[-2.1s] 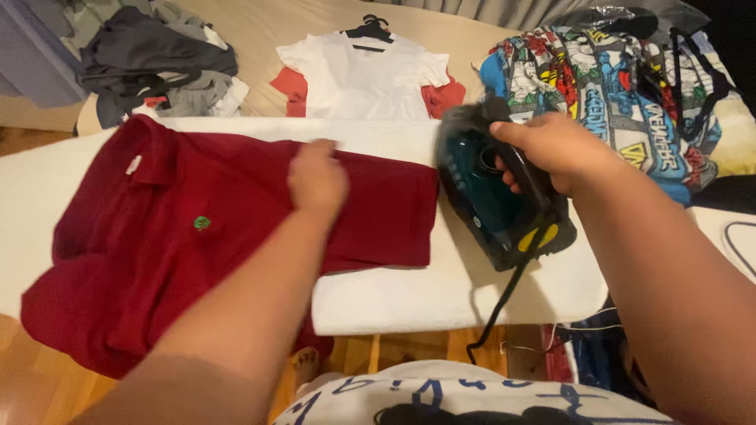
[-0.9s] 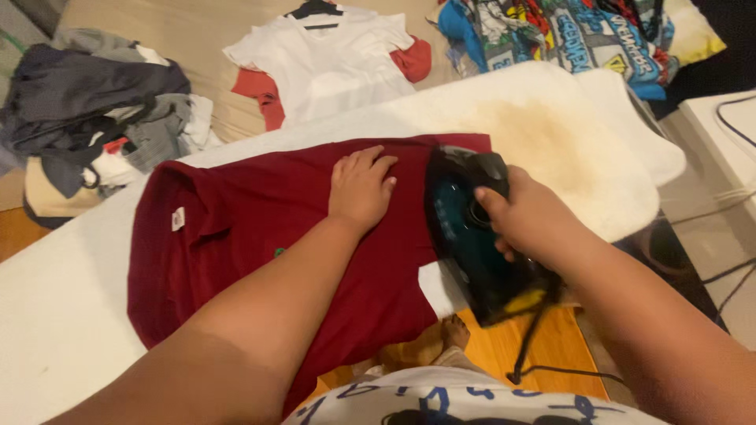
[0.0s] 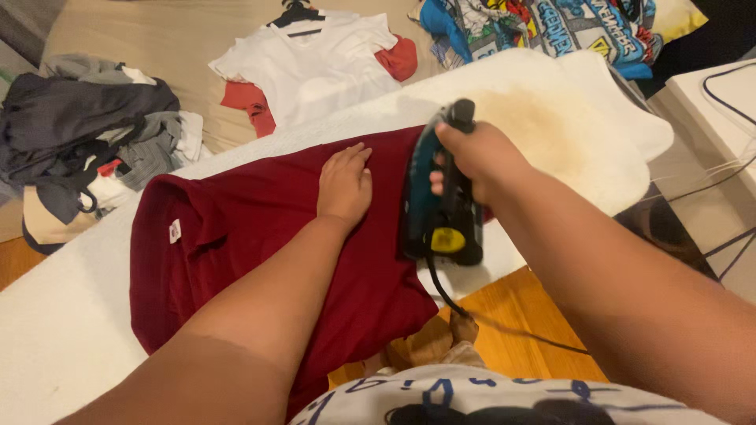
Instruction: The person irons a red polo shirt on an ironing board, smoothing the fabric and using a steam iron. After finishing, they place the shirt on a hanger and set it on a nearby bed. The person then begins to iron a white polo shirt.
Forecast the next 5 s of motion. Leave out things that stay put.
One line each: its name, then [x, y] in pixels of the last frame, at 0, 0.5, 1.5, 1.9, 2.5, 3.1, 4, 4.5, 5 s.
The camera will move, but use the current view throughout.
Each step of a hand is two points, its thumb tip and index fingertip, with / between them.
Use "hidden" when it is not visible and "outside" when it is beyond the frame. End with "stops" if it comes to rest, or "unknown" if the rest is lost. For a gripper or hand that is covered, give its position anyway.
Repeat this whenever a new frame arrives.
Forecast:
red polo shirt: [289, 242] [314, 252] [314, 261] [303, 273] [339, 249] [306, 260] [290, 270] [328, 290] [273, 265]
teal and black steam iron: [443, 189] [440, 226] [411, 186] [431, 237] [402, 310] [350, 234] [303, 273] [265, 226] [329, 293]
left hand: [366, 171]/[369, 150] [321, 146]/[323, 131] [297, 246]/[277, 225] [230, 193]/[232, 184] [304, 138]/[299, 132] [239, 189]/[231, 205] [203, 186]/[200, 178] [217, 261]/[192, 245] [138, 267]/[134, 265]
right hand: [440, 127]/[441, 142] [423, 182]/[435, 195] [369, 142]/[383, 148] [395, 203]/[424, 209] [378, 278]/[393, 265] [324, 191]/[345, 203] [274, 248]/[293, 244] [214, 188]/[240, 194] [295, 264]/[316, 264]

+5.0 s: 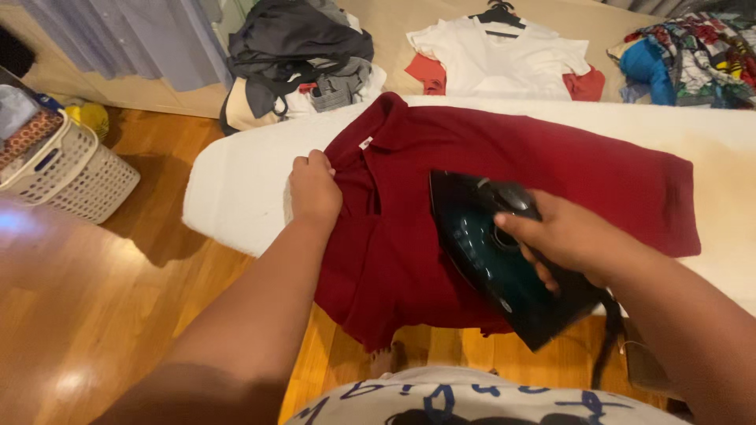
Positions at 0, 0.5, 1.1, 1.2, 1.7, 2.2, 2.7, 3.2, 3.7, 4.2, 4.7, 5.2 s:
red polo shirt: [425, 218] [435, 217] [471, 175] [466, 179] [474, 172] [432, 217] [414, 223] [448, 235] [452, 202] [471, 237] [441, 237] [561, 310]
teal and black steam iron: [510, 254] [528, 245] [485, 252] [515, 264] [481, 237] [513, 225] [483, 197] [605, 201] outside outside stops
left hand: [327, 171]/[325, 168] [381, 213]/[393, 199] [370, 213]/[372, 165] [369, 213]/[370, 164] [383, 174]/[382, 157] [381, 135]/[399, 99] [375, 146]/[383, 103] [458, 162]/[469, 142] [603, 199]/[617, 177] [525, 196]/[492, 154] [420, 90]/[458, 104] [270, 185]/[320, 179]
right hand: [493, 214]/[504, 224] [515, 207]/[536, 221] [452, 225]/[460, 212] [483, 235]/[488, 214] [452, 218]/[458, 206] [491, 217]/[503, 221] [465, 179]/[476, 184] [575, 180]/[583, 195] outside outside [491, 324]/[473, 292] [690, 221]/[655, 204]

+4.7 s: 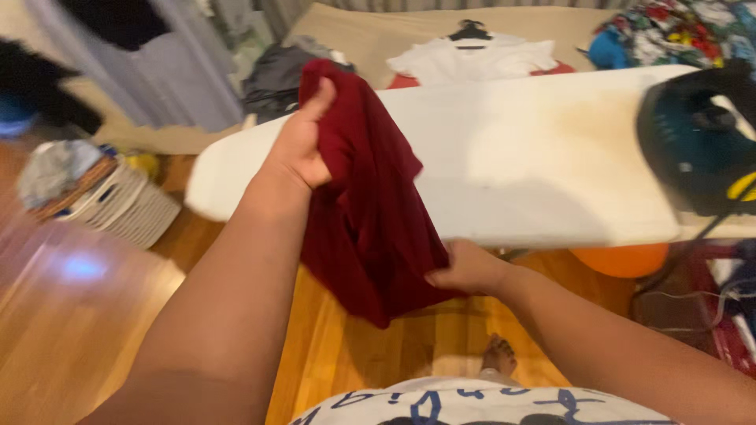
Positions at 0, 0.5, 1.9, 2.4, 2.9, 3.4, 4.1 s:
red polo shirt: [372, 201] [471, 250] [398, 217] [406, 233] [426, 216] [397, 236] [474, 322]
left hand: [325, 81]/[360, 89] [220, 155]/[257, 150] [402, 161]/[398, 137] [489, 204]/[491, 191] [523, 109]/[518, 106] [496, 155]/[504, 159] [697, 318]/[693, 327]
right hand: [432, 280]/[423, 259] [590, 173]/[566, 164] [533, 196]/[532, 211] [537, 211]/[537, 214] [533, 154]/[531, 161] [525, 197]/[527, 195] [649, 356]/[662, 319]

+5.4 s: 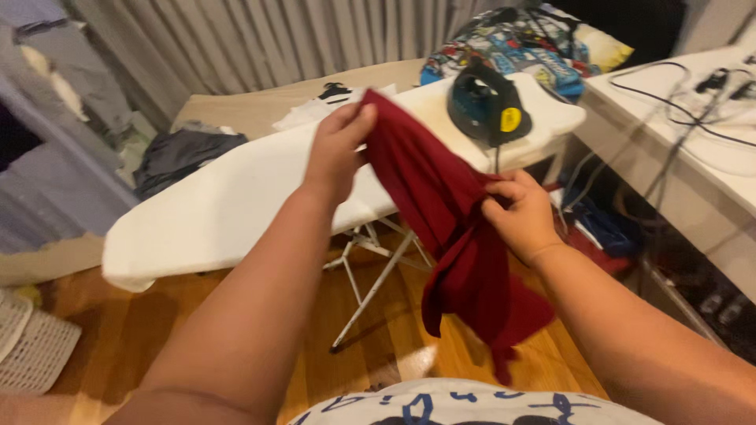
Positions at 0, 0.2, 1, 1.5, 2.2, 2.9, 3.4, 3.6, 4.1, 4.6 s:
red polo shirt: [461, 230] [419, 234] [396, 256] [387, 243] [344, 208] [351, 241] [385, 256] [395, 249] [367, 237] [336, 159]
left hand: [367, 112]/[379, 109] [431, 121]/[436, 133] [355, 173]/[350, 165] [368, 181]/[355, 147] [315, 130]/[324, 118] [316, 146]/[327, 143] [232, 250]/[228, 246] [235, 259]/[225, 259] [183, 230]/[171, 230] [103, 120]/[98, 114]
right hand: [485, 206]/[485, 193] [446, 226]/[450, 220] [408, 222]/[403, 206] [426, 160]/[420, 157] [396, 185]/[397, 167] [378, 181]/[377, 159] [528, 173]/[513, 149] [536, 160]/[528, 156] [527, 113]/[523, 113] outside

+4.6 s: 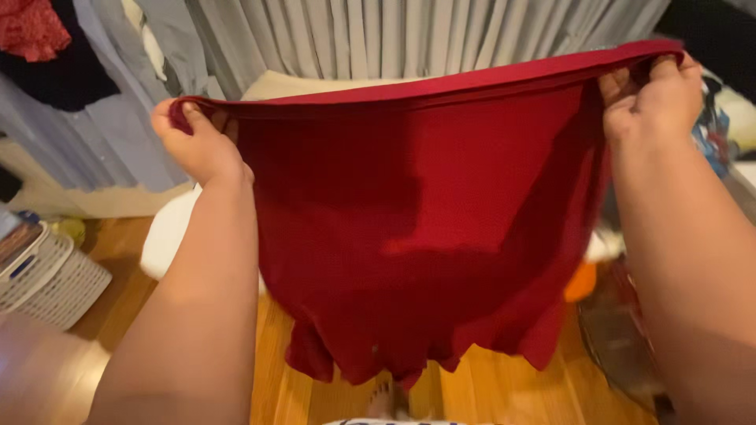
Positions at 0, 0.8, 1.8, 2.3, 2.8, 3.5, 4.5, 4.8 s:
red polo shirt: [425, 218] [405, 222] [428, 222] [493, 221] [467, 215] [393, 216] stops
teal and black steam iron: [624, 171] [624, 171] [624, 171] [624, 171] [632, 183] [527, 205] [488, 164] [488, 208]
left hand: [186, 108]/[183, 100] [271, 208]/[248, 206] [467, 198]/[469, 184] [511, 141]/[509, 123] [508, 150]/[513, 133] [435, 180]/[432, 162] [398, 191]/[389, 171] [390, 186]/[379, 166]
right hand: [664, 55]/[669, 51] [500, 204]/[508, 184] [577, 253]/[581, 232] [595, 261]/[585, 252] [640, 165]/[666, 122] [524, 175]/[537, 171] [482, 135]/[490, 137] [485, 186]/[493, 184]

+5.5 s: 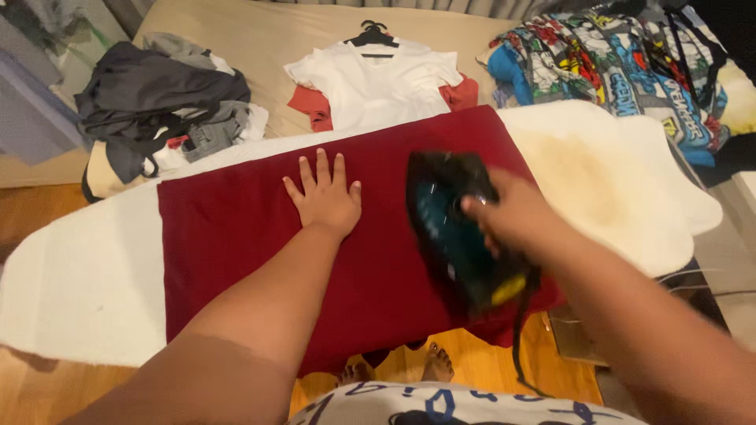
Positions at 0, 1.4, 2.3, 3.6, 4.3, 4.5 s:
red polo shirt: [360, 242] [357, 273] [338, 228] [321, 264] [317, 270] [317, 270]
teal and black steam iron: [469, 234] [373, 249] [329, 291] [303, 329] [230, 312] [210, 275]
left hand: [355, 185]/[337, 157] [176, 209]/[147, 213] [157, 330]/[158, 346] [158, 308]/[152, 308] [163, 279]/[176, 276] [169, 283]/[182, 277]
right hand: [465, 205]/[467, 193] [356, 235]/[354, 208] [305, 286]/[285, 258] [275, 326]/[286, 298] [202, 283]/[202, 236] [172, 243]/[179, 220]

